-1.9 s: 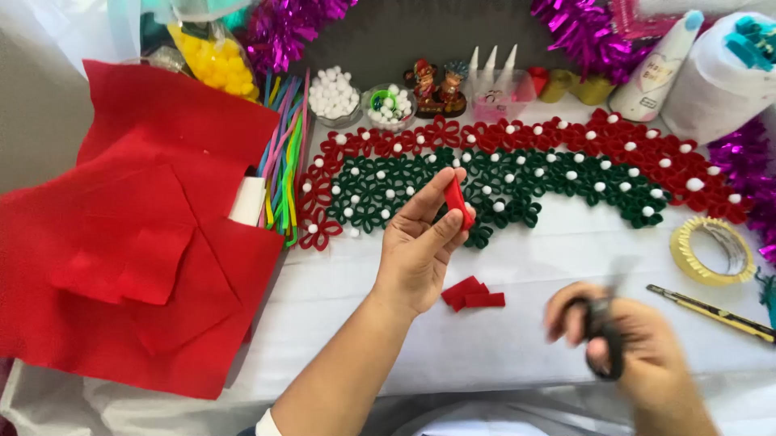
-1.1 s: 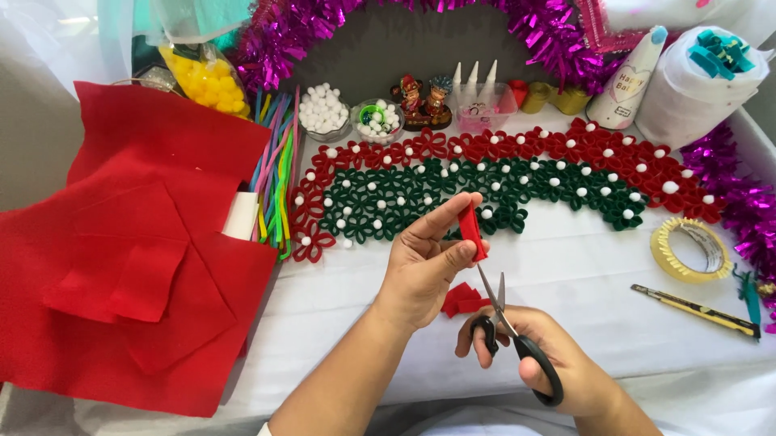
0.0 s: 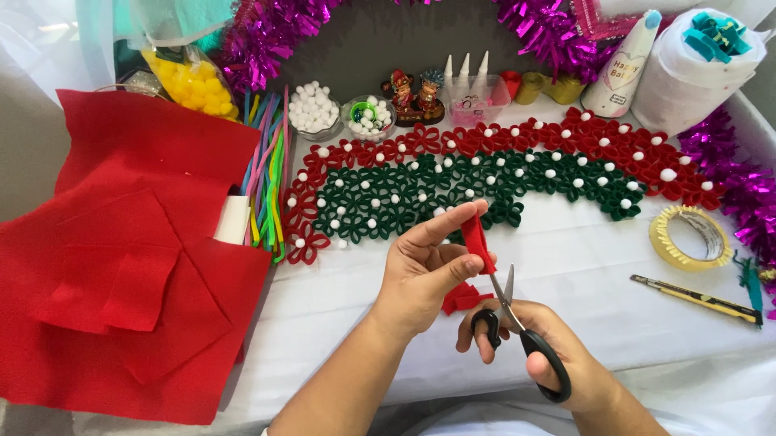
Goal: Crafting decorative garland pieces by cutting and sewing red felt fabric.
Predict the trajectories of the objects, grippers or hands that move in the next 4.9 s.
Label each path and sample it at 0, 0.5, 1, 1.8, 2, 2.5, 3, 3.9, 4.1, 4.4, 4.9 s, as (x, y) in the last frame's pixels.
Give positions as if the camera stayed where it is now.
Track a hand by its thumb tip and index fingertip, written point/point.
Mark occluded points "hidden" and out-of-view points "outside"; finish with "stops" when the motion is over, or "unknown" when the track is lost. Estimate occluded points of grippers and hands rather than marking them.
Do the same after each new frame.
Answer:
black-handled scissors: (515, 329) (509, 330) (508, 328) (512, 330) (514, 331) (524, 333) (576, 279) (525, 274) (568, 267) (581, 275) (554, 274)
folded red felt strip: (478, 242) (480, 246) (483, 252) (494, 264) (495, 266) (506, 284) (510, 273) (476, 249) (490, 263) (494, 261) (482, 254)
left hand: (477, 269)/(471, 210) (482, 278)/(476, 215) (483, 282)/(479, 224) (489, 294)/(486, 248) (491, 294)/(488, 266) (498, 311)/(502, 289) (501, 306)/(484, 245) (469, 254)/(468, 229) (481, 271)/(482, 233) (472, 247)/(461, 215) (484, 267)/(451, 243)
right hand: (537, 361)/(468, 333) (509, 355)/(509, 368) (512, 354)/(506, 367) (519, 349)/(502, 364) (519, 349)/(508, 365) (535, 355)/(511, 361) (516, 299)/(566, 263) (499, 295)/(523, 271) (516, 283)/(554, 256) (523, 272)/(572, 254) (493, 284)/(525, 258)

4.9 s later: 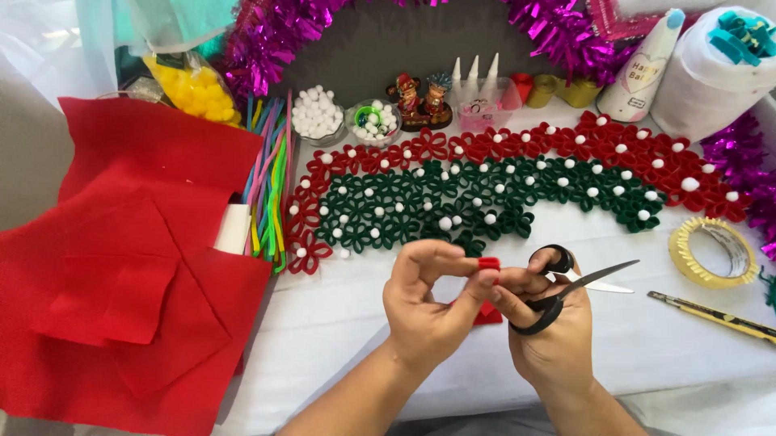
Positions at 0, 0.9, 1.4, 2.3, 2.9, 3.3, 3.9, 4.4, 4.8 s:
black-handled scissors: (565, 287) (570, 277) (499, 344) (505, 341) (508, 341) (513, 344) (510, 357) (520, 351) (529, 350)
folded red felt strip: (489, 265) (489, 261) (461, 246) (465, 253) (470, 258) (473, 262) (482, 278) (502, 300) (510, 304)
left hand: (490, 280)/(456, 255) (494, 281)/(494, 249) (458, 262)/(452, 217) (460, 265)/(454, 225) (467, 275)/(462, 228) (471, 284)/(465, 232) (482, 303)/(481, 249) (498, 328)/(501, 280) (502, 330)/(507, 293)
right hand: (500, 296)/(534, 269) (505, 288)/(544, 260) (510, 381)/(461, 364) (515, 372)/(443, 355) (516, 372)/(473, 395) (523, 374)/(449, 358) (505, 384)/(501, 403) (526, 379)/(517, 384) (530, 381)/(511, 390)

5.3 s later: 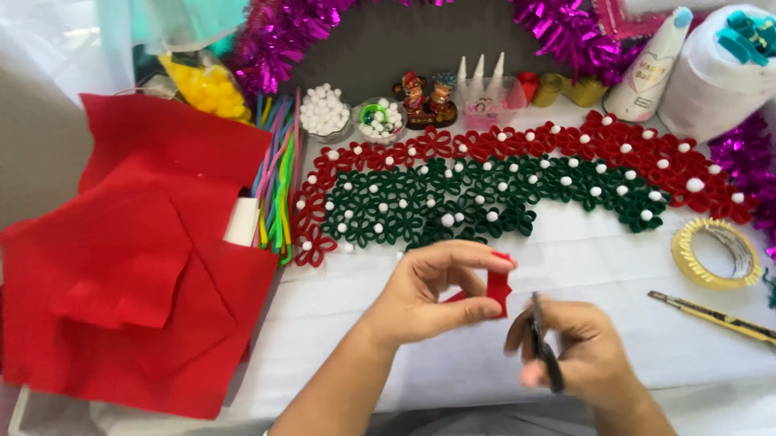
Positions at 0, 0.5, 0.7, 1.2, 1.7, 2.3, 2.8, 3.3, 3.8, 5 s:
black-handled scissors: (541, 343) (565, 298) (557, 294) (564, 285) stops
folded red felt strip: (498, 286) (438, 305) (427, 307) (431, 315) (424, 319) (422, 316) (401, 306) (450, 286) (460, 242) (459, 245)
small red felt strip: (489, 293) (489, 293) (489, 293) (509, 282) (527, 286) (521, 284) stops
pile of red felt strips: (458, 297) (458, 297) (458, 297) (479, 297) (500, 296) (491, 296) stops
left hand: (495, 319)/(500, 270) (441, 316)/(428, 289) (411, 313)/(417, 294) (427, 322)/(419, 305) (424, 318)/(408, 312) (422, 316)/(402, 307) (400, 300)/(379, 297) (455, 294)/(428, 265) (458, 246)/(451, 224) (458, 256)/(442, 213)
right hand: (520, 385)/(524, 356) (567, 325)/(571, 322) (556, 318)/(550, 291) (462, 334)/(439, 307) (452, 349)/(435, 315) (450, 350)/(442, 336) (451, 354)/(442, 327) (476, 316)/(480, 294) (463, 259)/(466, 247) (474, 250)/(472, 240)

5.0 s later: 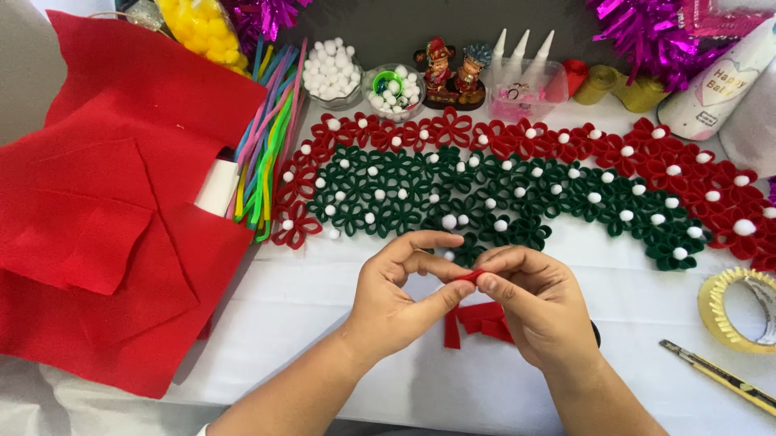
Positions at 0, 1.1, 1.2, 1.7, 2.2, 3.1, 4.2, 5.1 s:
folded red felt strip: (470, 277) (461, 276) (464, 278) (467, 281) (462, 277) (465, 286) (461, 286) (453, 280)
left hand: (466, 293)/(458, 240) (465, 287)/(461, 272) (466, 289)/(463, 274) (469, 293)/(468, 278) (467, 288)/(463, 272) (459, 296)/(465, 280) (451, 292)/(455, 279) (445, 287)/(456, 276)
right hand: (487, 284)/(487, 273) (731, 302)/(770, 278) outside outside outside (507, 308)/(540, 286) (475, 317)/(566, 309) (462, 341)/(536, 338)

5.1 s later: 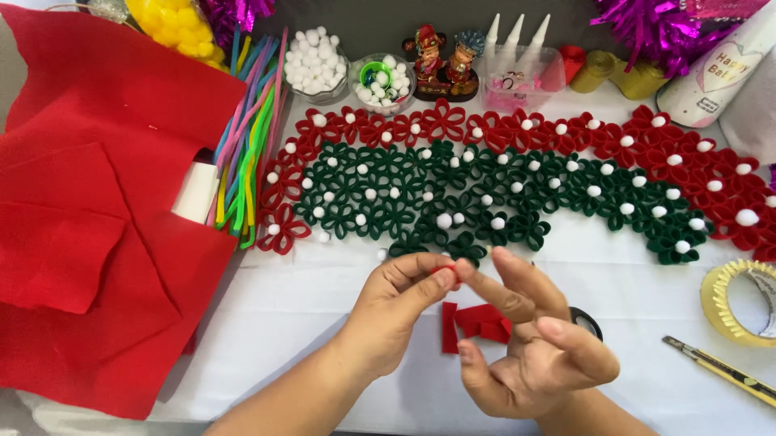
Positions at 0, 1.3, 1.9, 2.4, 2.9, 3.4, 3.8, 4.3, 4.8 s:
folded red felt strip: (450, 274) (465, 291) (455, 291) (450, 284) (469, 302) (473, 306) (480, 306) (480, 296) (465, 302)
left hand: (443, 281)/(453, 269) (470, 308)/(471, 279) (454, 286)/(465, 284) (443, 283)/(458, 275) (462, 309)/(459, 299) (467, 316)/(465, 309) (491, 355)/(478, 273) (482, 346)/(460, 272) (466, 315)/(461, 305)
right hand: (462, 339)/(543, 337) (481, 309)/(584, 272) (462, 331)/(542, 355) (464, 327)/(506, 307) (474, 320)/(572, 350) (480, 321)/(575, 341) (500, 321)/(587, 256) (498, 309)/(572, 245) (490, 315)/(575, 255)

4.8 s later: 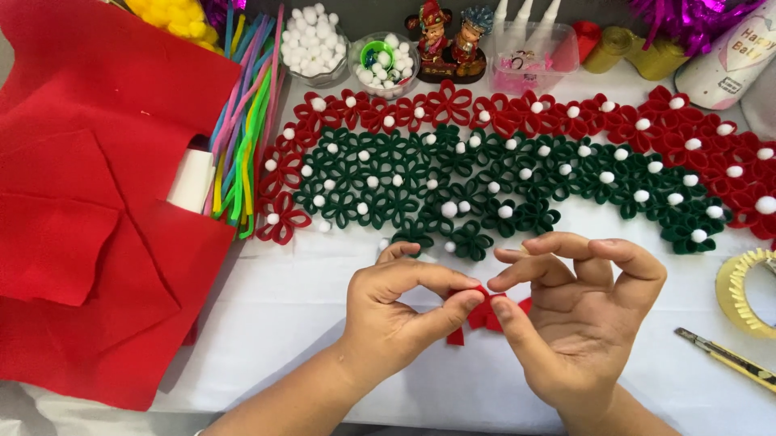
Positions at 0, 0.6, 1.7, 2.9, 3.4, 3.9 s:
folded red felt strip: (475, 294) (469, 284) (475, 295) (466, 297) (469, 319) (476, 362)
left hand: (476, 308)/(471, 298) (468, 295)/(470, 286) (475, 309)/(474, 302) (467, 314)/(468, 296) (472, 338)/(472, 324) (476, 385)/(476, 361)
right hand: (502, 308)/(600, 248) (504, 301)/(584, 234) (500, 305)/(564, 238) (489, 318)/(493, 311) (491, 334)/(498, 330) (490, 368)/(499, 309)

